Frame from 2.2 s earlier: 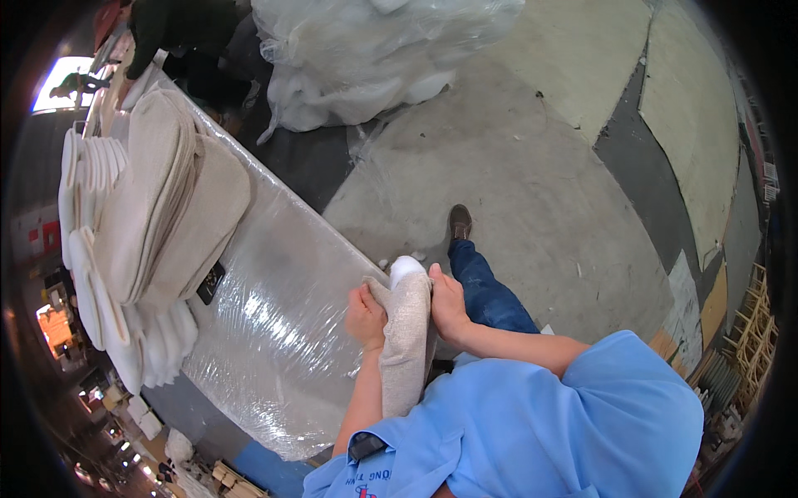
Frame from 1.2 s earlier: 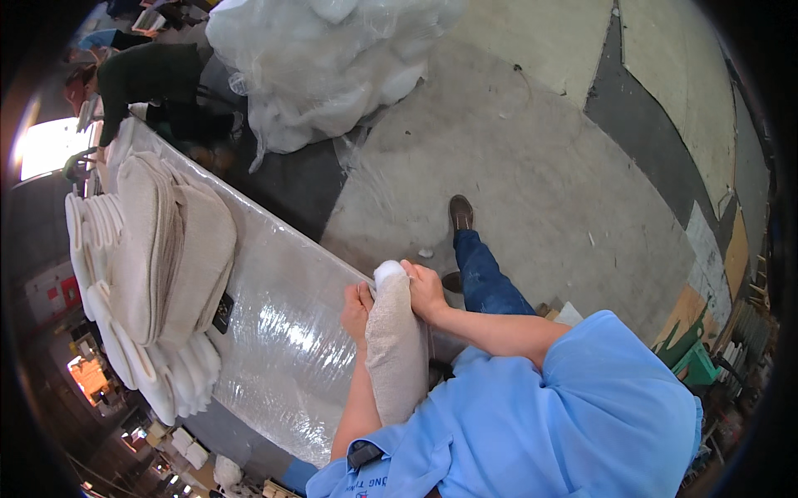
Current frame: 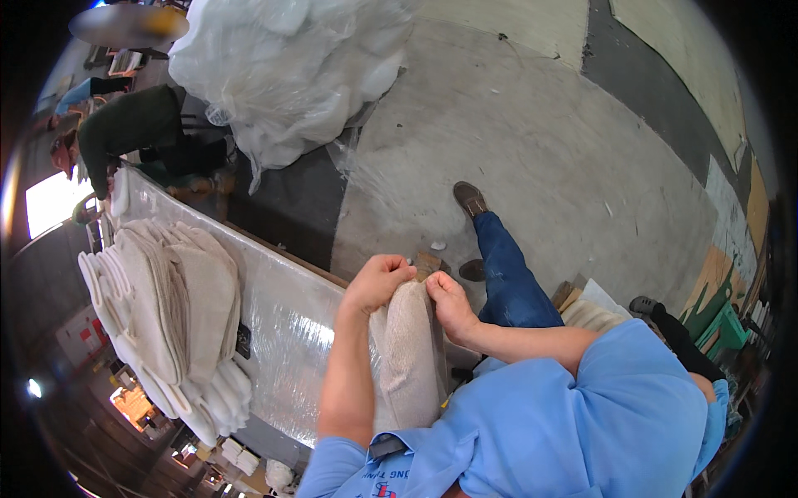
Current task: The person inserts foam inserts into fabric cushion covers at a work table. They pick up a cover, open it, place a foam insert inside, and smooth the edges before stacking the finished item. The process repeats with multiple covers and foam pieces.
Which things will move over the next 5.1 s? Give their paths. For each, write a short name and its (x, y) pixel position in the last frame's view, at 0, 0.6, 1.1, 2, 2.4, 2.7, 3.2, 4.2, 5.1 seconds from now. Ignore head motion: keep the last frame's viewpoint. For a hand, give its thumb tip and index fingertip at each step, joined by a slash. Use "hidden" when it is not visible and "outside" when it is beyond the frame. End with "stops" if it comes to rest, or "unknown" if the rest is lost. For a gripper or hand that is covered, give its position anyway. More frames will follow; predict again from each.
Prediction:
beige fabric cushion cover: (408, 352) (429, 341) (446, 341) (451, 334) (428, 338) (427, 339) (451, 333) (454, 331) (431, 376)
left hand: (414, 271)/(408, 283) (401, 268)/(403, 283) (427, 262)/(424, 274) (420, 260)/(421, 273) (419, 252)/(422, 280) (435, 259)/(434, 280) (431, 256)/(439, 273) (385, 297)/(395, 304) (384, 380)/(389, 376)
right hand: (427, 276)/(422, 290) (413, 266)/(413, 277) (441, 262)/(438, 270) (415, 251)/(418, 271) (430, 237)/(418, 266) (428, 233)/(419, 262) (424, 238)/(426, 264) (430, 230)/(423, 265) (379, 362)/(381, 341)

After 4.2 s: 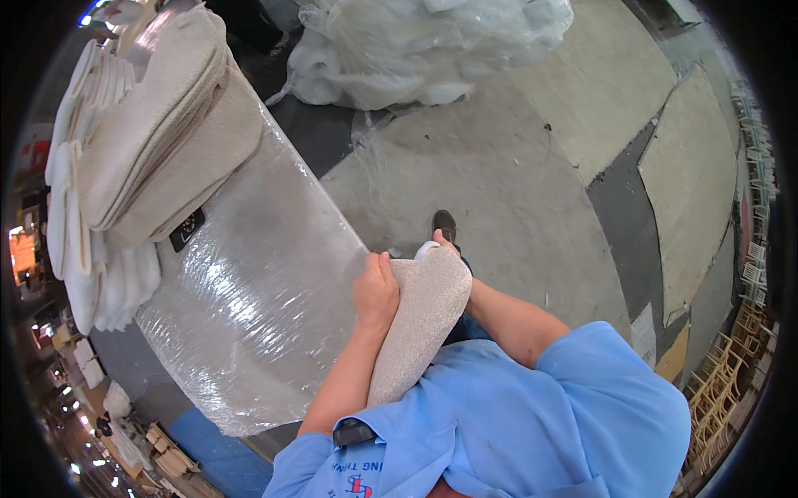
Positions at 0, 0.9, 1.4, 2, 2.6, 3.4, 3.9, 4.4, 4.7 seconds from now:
beige fabric cushion cover: (420, 317) (379, 353) (378, 339) (373, 345) (370, 357) (372, 340) (376, 287) (387, 292) (375, 319)
white foam insert: (426, 251) hidden hidden hidden hidden hidden hidden (409, 228) (391, 231)
left hand: (386, 253)/(385, 266) (327, 338)/(330, 337) (314, 323)/(325, 328) (328, 356)/(333, 363) (327, 412)/(317, 410) (358, 385)/(324, 353) (379, 348)/(341, 321) (395, 359)/(355, 321) (331, 359)/(340, 339)
right hand: (437, 225)/(415, 249) (338, 316)/(345, 296) (328, 298)/(333, 290) (327, 294)/(328, 287) (307, 278)/(317, 269) (416, 181)/(390, 194) (429, 224)/(411, 240) (428, 219)/(412, 230) (421, 233)/(393, 233)

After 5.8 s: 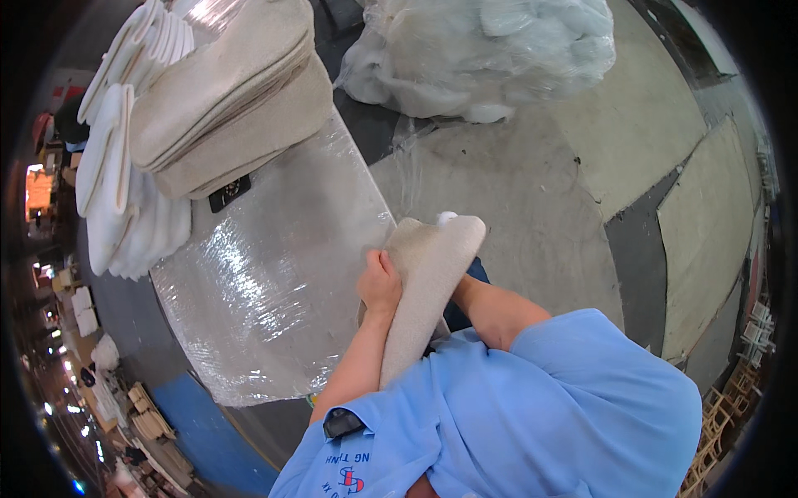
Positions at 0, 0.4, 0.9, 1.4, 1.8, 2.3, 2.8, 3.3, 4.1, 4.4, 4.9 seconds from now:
beige fabric cushion cover: (426, 286) (398, 277) (417, 270) (425, 265) (414, 272) (413, 270) (410, 282) (420, 288) (349, 291) (349, 276) (369, 277)
white foam insert: (445, 219) (431, 206) (412, 189) (422, 181) hidden hidden hidden hidden (336, 291) (340, 277) (369, 277)
left hand: (387, 249)/(382, 252) (372, 239)/(375, 251) (378, 237)/(377, 249) (381, 235)/(379, 246) (373, 262)/(370, 278) (371, 278)/(371, 291) (375, 370)/(373, 375) (355, 352)/(357, 336) (385, 378)/(359, 341) (358, 321)/(316, 282) (302, 221)/(303, 205)
right hand: (439, 230)/(434, 232) (436, 193)/(422, 208) (413, 236)/(421, 236) (424, 223)/(427, 221) (427, 221)/(423, 223) (427, 230)/(427, 228) (463, 139)/(447, 158) (459, 197)/(467, 196) (329, 161)/(315, 172) (272, 165)/(277, 154) (304, 193)/(312, 192)

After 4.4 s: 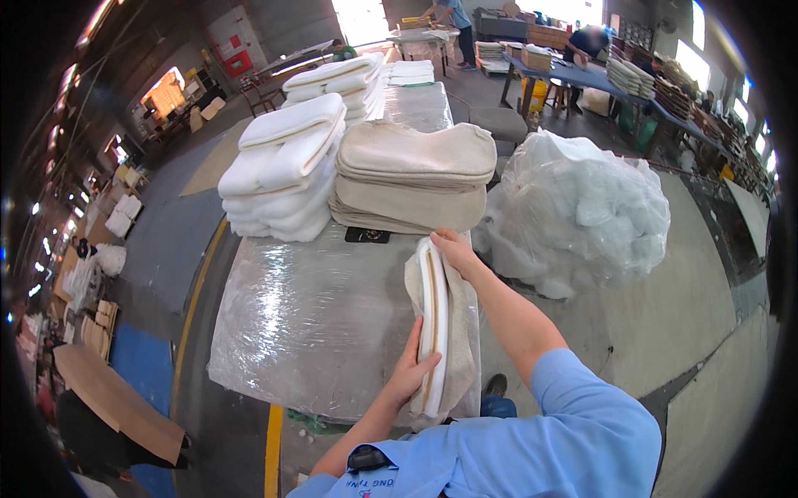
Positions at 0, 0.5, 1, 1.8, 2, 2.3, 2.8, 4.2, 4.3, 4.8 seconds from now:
beige fabric cushion cover: (439, 330) (454, 335) (464, 327) (436, 335) (441, 339) (447, 329) (439, 309) (438, 311) (443, 309) (441, 301)
white foam insert: (433, 327) (454, 335) (458, 328) (433, 333) (441, 335) (445, 329) (437, 309) (444, 309) (447, 308) (446, 297)
small scrap of white batting: hidden hidden hidden hidden hidden hidden hidden (424, 244) (444, 225) (432, 220)
left hand: (437, 355)/(418, 319) (432, 277)/(433, 271) (423, 257)/(425, 263) (409, 258)/(412, 256) (411, 259)/(415, 256) (405, 253)/(409, 257) (400, 254)/(405, 258) (413, 233)/(429, 238) (418, 232)/(434, 236) (423, 236)/(416, 224)
right hand: (431, 234)/(431, 232) (447, 259)/(450, 263) (433, 247)/(439, 254) (403, 249)/(407, 247) (408, 242)/(410, 241) (410, 236)/(414, 238) (415, 244)/(415, 246) (434, 237)/(434, 240) (448, 218)/(447, 220) (436, 204)/(436, 197)

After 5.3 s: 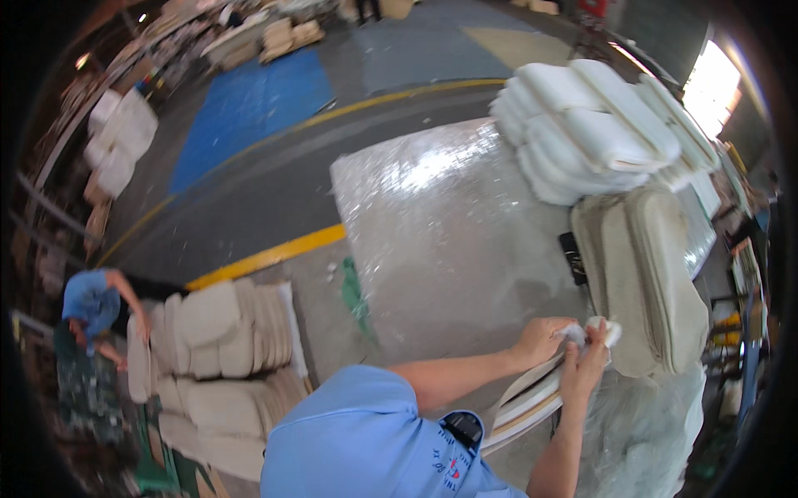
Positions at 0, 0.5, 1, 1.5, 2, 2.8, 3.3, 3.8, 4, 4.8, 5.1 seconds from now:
beige fabric cushion cover: (526, 396) (536, 407) (537, 412) (529, 406) (529, 405) (549, 397) (536, 405) (546, 401) (560, 396) (568, 385) (569, 385)
white foam insert: (530, 403) (556, 408) (559, 414) (552, 406) (547, 406) (549, 397) (540, 409) (548, 406) (562, 399) (569, 387) (570, 387)
small scrap of white batting: (575, 334) (338, 279) hidden hidden hidden hidden hidden hidden hidden hidden hidden
left hand: (566, 332)/(577, 322) (329, 286)/(336, 278) (368, 316)/(370, 309) (358, 315)/(359, 303) (328, 288)/(324, 283) (600, 361)/(599, 353) (591, 352)/(586, 349) (599, 335)/(591, 339) (604, 333)/(595, 337) (604, 334)/(606, 329) (607, 326)/(603, 324)
right hand: (571, 343)/(601, 320) (587, 355)/(601, 338) (593, 371)/(606, 356) (592, 368)/(603, 356) (587, 368)/(598, 356) (639, 346)/(641, 340) (615, 330)/(607, 329) (608, 327)/(600, 328) (612, 335)/(606, 333) (604, 336)/(605, 317) (613, 326)/(607, 318)

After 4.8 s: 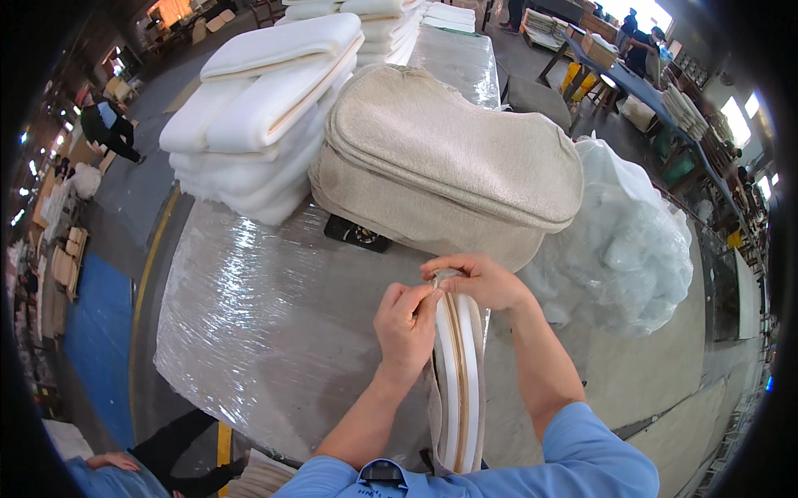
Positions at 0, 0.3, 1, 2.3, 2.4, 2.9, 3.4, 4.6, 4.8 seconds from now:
beige fabric cushion cover: (454, 373) (456, 372) (453, 389) (462, 333) (463, 351) (497, 382) (485, 341) (459, 366) (466, 366)
white foam insert: (458, 373) (459, 372) (467, 392) (466, 382) (471, 412) hidden hidden (475, 371) (475, 367)
left hand: (435, 293)/(430, 289) (429, 284)/(425, 284) (404, 293)/(424, 293) (422, 275)/(468, 267) (426, 292)/(458, 287) (475, 364)/(482, 372) (467, 258)/(486, 291) (422, 280)/(450, 247) (478, 314)/(452, 266)
right hand: (443, 284)/(424, 267) (440, 269)/(427, 265) (466, 304)/(458, 303) (477, 335)/(470, 337) (477, 346)/(472, 348) (510, 405)/(514, 409) (504, 366)/(515, 367) (473, 293)/(468, 272) (476, 282)/(470, 280)

